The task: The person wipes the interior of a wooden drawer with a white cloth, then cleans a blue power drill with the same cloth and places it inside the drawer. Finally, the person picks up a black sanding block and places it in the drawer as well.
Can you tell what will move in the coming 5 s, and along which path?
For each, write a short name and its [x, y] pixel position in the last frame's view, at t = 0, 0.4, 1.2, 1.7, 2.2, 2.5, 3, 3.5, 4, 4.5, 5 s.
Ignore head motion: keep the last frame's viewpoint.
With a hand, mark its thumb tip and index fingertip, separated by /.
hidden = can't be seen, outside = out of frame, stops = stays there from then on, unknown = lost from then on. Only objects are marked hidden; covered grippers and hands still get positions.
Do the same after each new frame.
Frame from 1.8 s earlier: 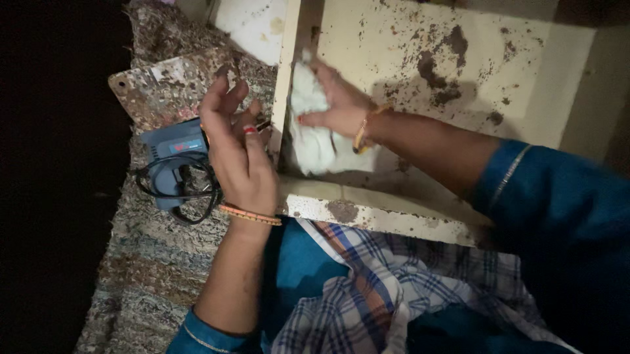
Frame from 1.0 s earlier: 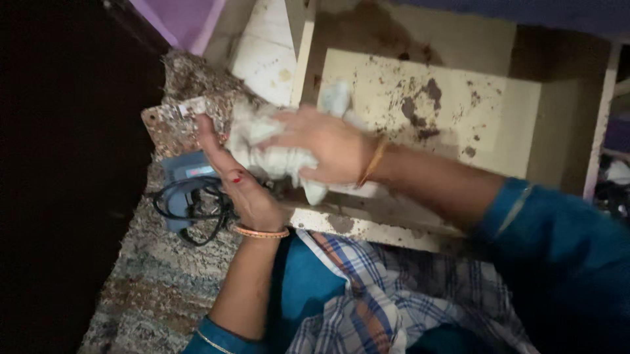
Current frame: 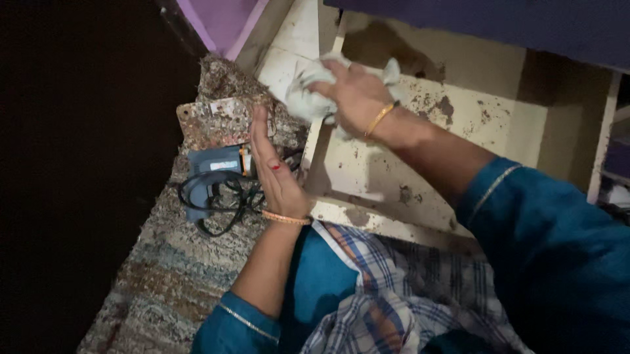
white cloth: [320, 90] [319, 167] [390, 241] [556, 277] outside [610, 239] outside [626, 128] [601, 229] [489, 137] [498, 102]
left hand: [273, 159]/[261, 108] [277, 162]/[263, 108] [370, 185]/[371, 168] [506, 249]/[506, 226] [540, 288]/[549, 248] [556, 288]/[553, 238] [563, 290]/[555, 242] [573, 294]/[567, 234] [601, 284]/[602, 191] [479, 165]/[487, 108] [500, 130]/[497, 78]
right hand: [342, 120]/[309, 89] [341, 181]/[304, 177] [404, 274]/[378, 231] [548, 307]/[543, 256] outside [598, 275]/[604, 230] [617, 178]/outside [595, 152]/outside [608, 222]/outside [585, 224]/[609, 178] [596, 247]/[613, 206]

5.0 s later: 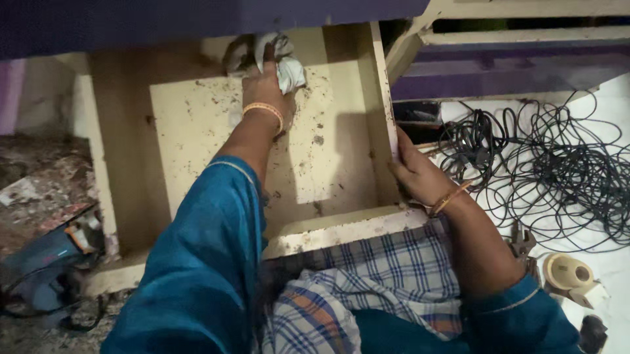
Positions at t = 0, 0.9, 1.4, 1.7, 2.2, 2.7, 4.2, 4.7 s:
white cloth: [280, 67] [341, 122] [335, 185] [274, 158] [274, 195] [337, 177] [344, 173] [250, 201]
left hand: [295, 92]/[266, 45] [351, 160]/[361, 113] [327, 215]/[360, 204] [257, 180]/[286, 161] [262, 215]/[296, 214] [341, 207]/[368, 203] [348, 206]/[366, 203] [242, 229]/[261, 229]
right hand: [391, 163]/[392, 123] [402, 162]/[389, 125] [406, 166]/[392, 127] [405, 167]/[389, 129] [402, 163]/[384, 121] stops

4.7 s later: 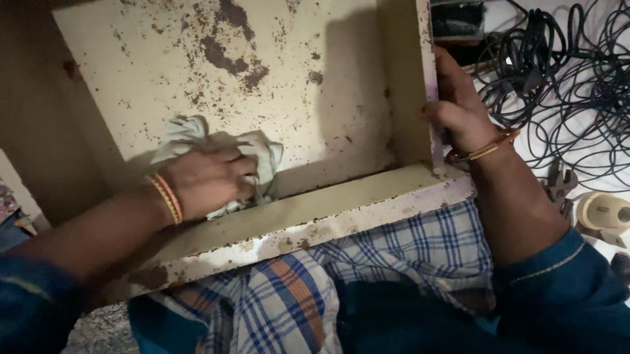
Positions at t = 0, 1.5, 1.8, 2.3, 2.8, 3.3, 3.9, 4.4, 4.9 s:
white cloth: [228, 160] [284, 109] [286, 110] [284, 108] [282, 108] [281, 107] [277, 98] stops
left hand: [222, 195]/[245, 191] [366, 162]/[387, 144] [378, 169]/[391, 158] [367, 165]/[370, 162] [369, 166]/[385, 165] [362, 162]/[371, 155] [381, 150]/[384, 140] [376, 155]/[378, 150] [395, 135]/[391, 127]

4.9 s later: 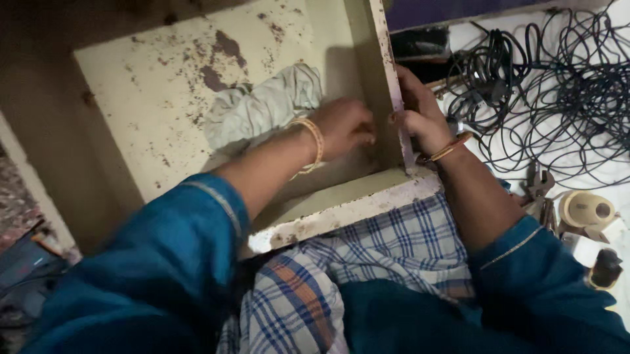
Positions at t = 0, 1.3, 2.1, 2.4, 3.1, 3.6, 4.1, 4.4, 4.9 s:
white cloth: [264, 110] [264, 110] [286, 122] [323, 142] [306, 131] [306, 131] [305, 136] [320, 134] [261, 130]
left hand: [371, 140]/[368, 134] [13, 173]/outside [282, 145]/[297, 105] [322, 178]/[342, 144] [353, 156]/[355, 122] [352, 149]/[355, 118] [348, 130]/[347, 130] [355, 123]/[347, 111] [276, 96]/[266, 72]
right hand: [398, 120]/[384, 67] [382, 81]/[373, 71] [383, 112]/[375, 77] [385, 113]/[372, 71] [383, 113]/[370, 75] [386, 113]/[375, 77] [381, 114]/[370, 79] [384, 114]/[376, 82] [383, 109]/[373, 78]

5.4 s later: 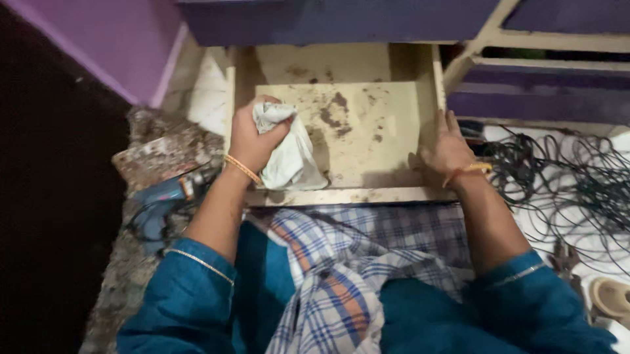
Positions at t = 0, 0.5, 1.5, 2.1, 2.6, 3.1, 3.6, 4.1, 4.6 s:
white cloth: [285, 148] [164, 126] [205, 86] [332, 84] [364, 141] [366, 143] [368, 150] [371, 165] [355, 180]
left hand: [289, 121]/[284, 111] [135, 82]/[115, 76] [142, 54]/[150, 40] [319, 94]/[310, 79] [356, 159]/[373, 110] [391, 152]/[404, 120] [416, 178]/[425, 152] [410, 202]/[427, 205] [385, 205]/[405, 211]
right hand: [424, 151]/[444, 110] [320, 172]/[316, 150] [258, 110]/[254, 118] [367, 97]/[368, 69] [463, 143]/[444, 134] [474, 141]/[458, 127] [470, 134]/[461, 125] stops

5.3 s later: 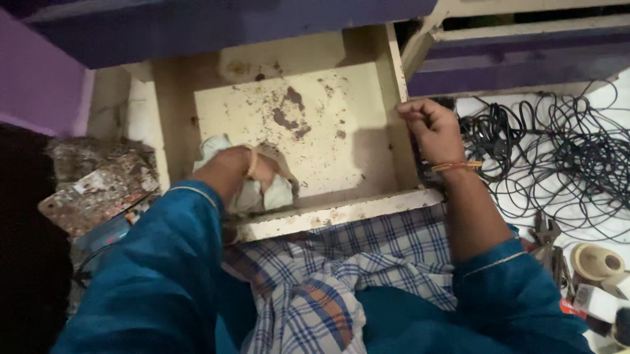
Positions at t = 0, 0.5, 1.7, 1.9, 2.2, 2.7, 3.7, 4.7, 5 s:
white cloth: [248, 179] [230, 168] [100, 160] [153, 146] [228, 100] [299, 121] [239, 153] [289, 172] [275, 182]
left hand: [259, 189]/[276, 185] [225, 153]/[239, 135] [72, 142]/[57, 115] [108, 127]/[107, 101] [184, 160]/[154, 132] [169, 184]/[149, 163] [152, 196]/[143, 163] [142, 193]/[137, 164] [140, 197]/[139, 174]
right hand: [410, 118]/[401, 110] [329, 135]/[316, 128] [128, 222]/[79, 128] [157, 165]/[142, 97] [238, 108]/[222, 61] [280, 151]/[283, 104] [217, 184]/[190, 166] [280, 191]/[258, 198] [263, 195]/[239, 202]

